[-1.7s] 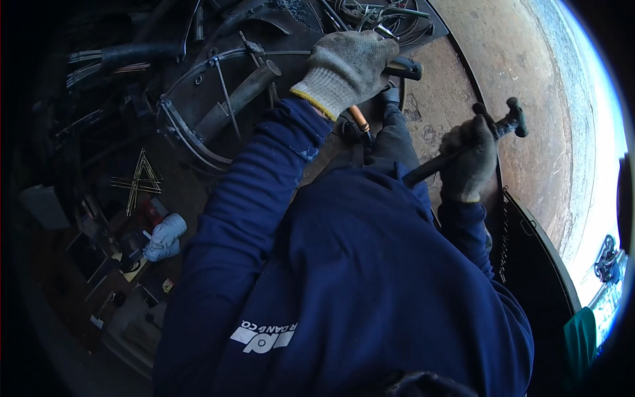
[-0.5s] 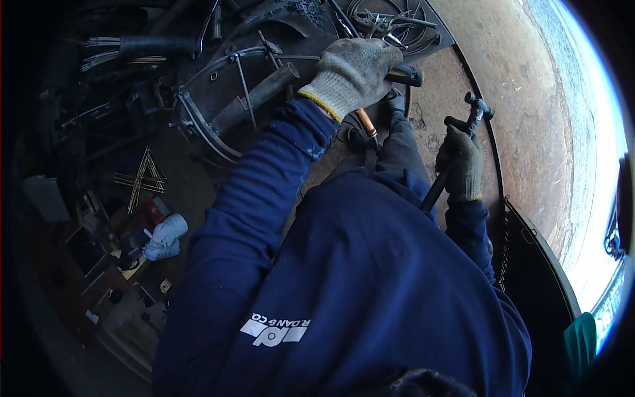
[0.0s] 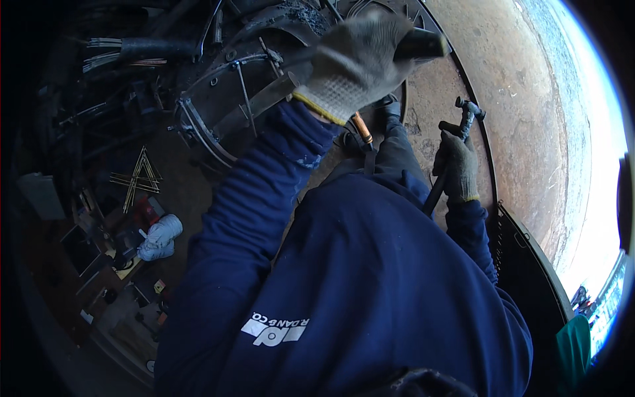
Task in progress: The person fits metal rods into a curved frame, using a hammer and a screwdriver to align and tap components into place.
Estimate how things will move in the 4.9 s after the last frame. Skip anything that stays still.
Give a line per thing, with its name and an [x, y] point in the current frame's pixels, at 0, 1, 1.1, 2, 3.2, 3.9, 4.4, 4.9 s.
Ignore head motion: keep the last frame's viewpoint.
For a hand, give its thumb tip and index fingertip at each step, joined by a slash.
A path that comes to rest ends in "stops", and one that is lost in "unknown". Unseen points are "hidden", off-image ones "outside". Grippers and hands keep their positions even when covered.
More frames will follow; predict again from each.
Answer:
ball-peen hammer: [457, 144] [458, 141] [460, 139] [426, 64] hidden hidden hidden hidden
black-handled screwdriver: [387, 46] [372, 51] [370, 34] hidden [198, 63] stops
left hand: [408, 58]/[409, 38] [386, 55]/[385, 37] [385, 49]/[384, 32] outside [159, 97]/[150, 94] [197, 145]/[185, 139] [211, 152]/[198, 137] [211, 145]/[197, 140]
right hand: [446, 131]/[441, 124] [446, 132]/[443, 127] [448, 131]/[445, 126] [405, 62]/[407, 51] [270, 0]/outside [301, 98]/[307, 71] [304, 84]/[321, 69] [307, 70]/[323, 54]

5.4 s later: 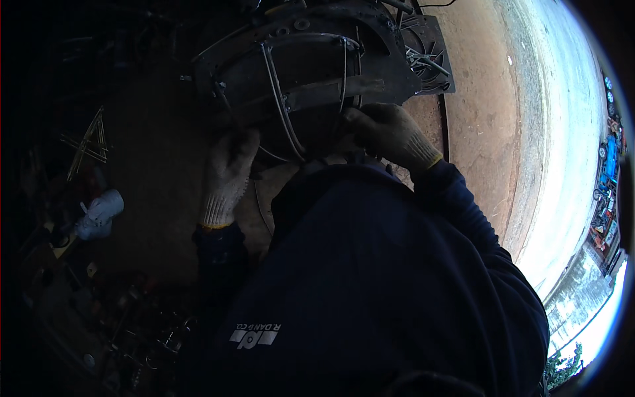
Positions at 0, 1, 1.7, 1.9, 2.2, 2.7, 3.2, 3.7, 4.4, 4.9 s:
left hand: [250, 135]/[251, 132] [258, 128]/[264, 121] [215, 114]/[207, 107] [207, 110]/[205, 106] [208, 108]/[207, 103] [222, 118]/[202, 117] [269, 132]/[271, 142] [265, 137]/[266, 123] [290, 156]/[280, 141] [250, 144]/[255, 140]
right hand: [347, 113]/[353, 120] [346, 115]/[349, 122] [375, 68]/[371, 69] [380, 65]/[367, 68] [384, 64]/[367, 68] [390, 72]/[392, 67] [350, 112]/[353, 125] [364, 6]/outside outside [436, 113]/[433, 98]

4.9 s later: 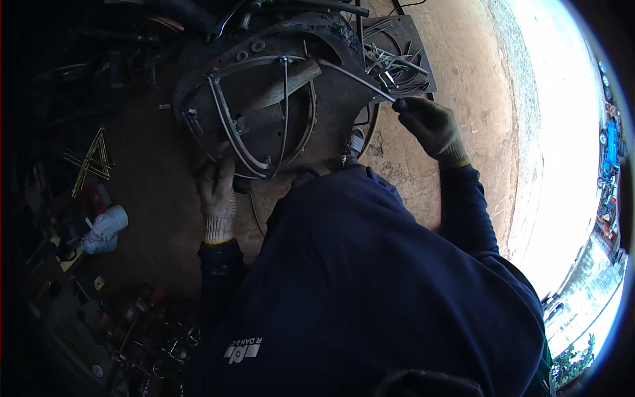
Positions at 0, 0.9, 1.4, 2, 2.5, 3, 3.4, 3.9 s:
bent metal rod: [359, 78] [345, 87] [352, 78] [344, 72] [334, 39] [225, 23] [234, 26] [256, 29]
left hand: [224, 162]/[230, 157] [221, 162]/[222, 154] [225, 160]/[222, 149] [228, 160]/[233, 160] [297, 87]/[262, 53] [168, 74]/[161, 67] [201, 164]/[196, 158] [232, 171]/[219, 165]
right hand: [403, 114]/[400, 100] [385, 109]/[384, 94] [379, 90]/[372, 81] [377, 83]/[367, 72] [431, 28]/[406, 4] outside outside outside

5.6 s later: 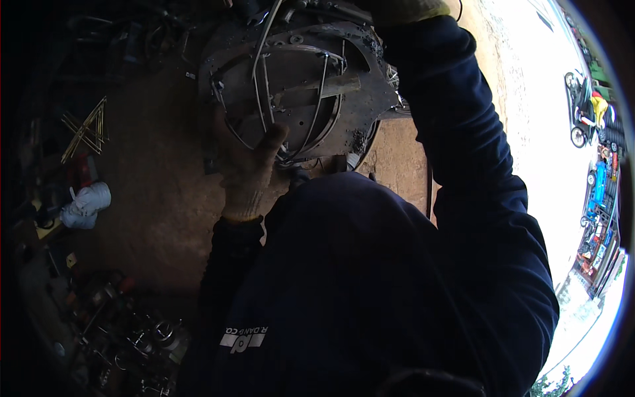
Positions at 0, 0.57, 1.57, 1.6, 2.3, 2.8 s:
bent metal rod: [265, 33] [395, 117] stops
left hand: [279, 125]/[228, 100] [271, 125]/[219, 102] [320, 60]/[325, 37] [321, 60]/[325, 39] [312, 62]/[319, 56] [315, 64]/[319, 60]

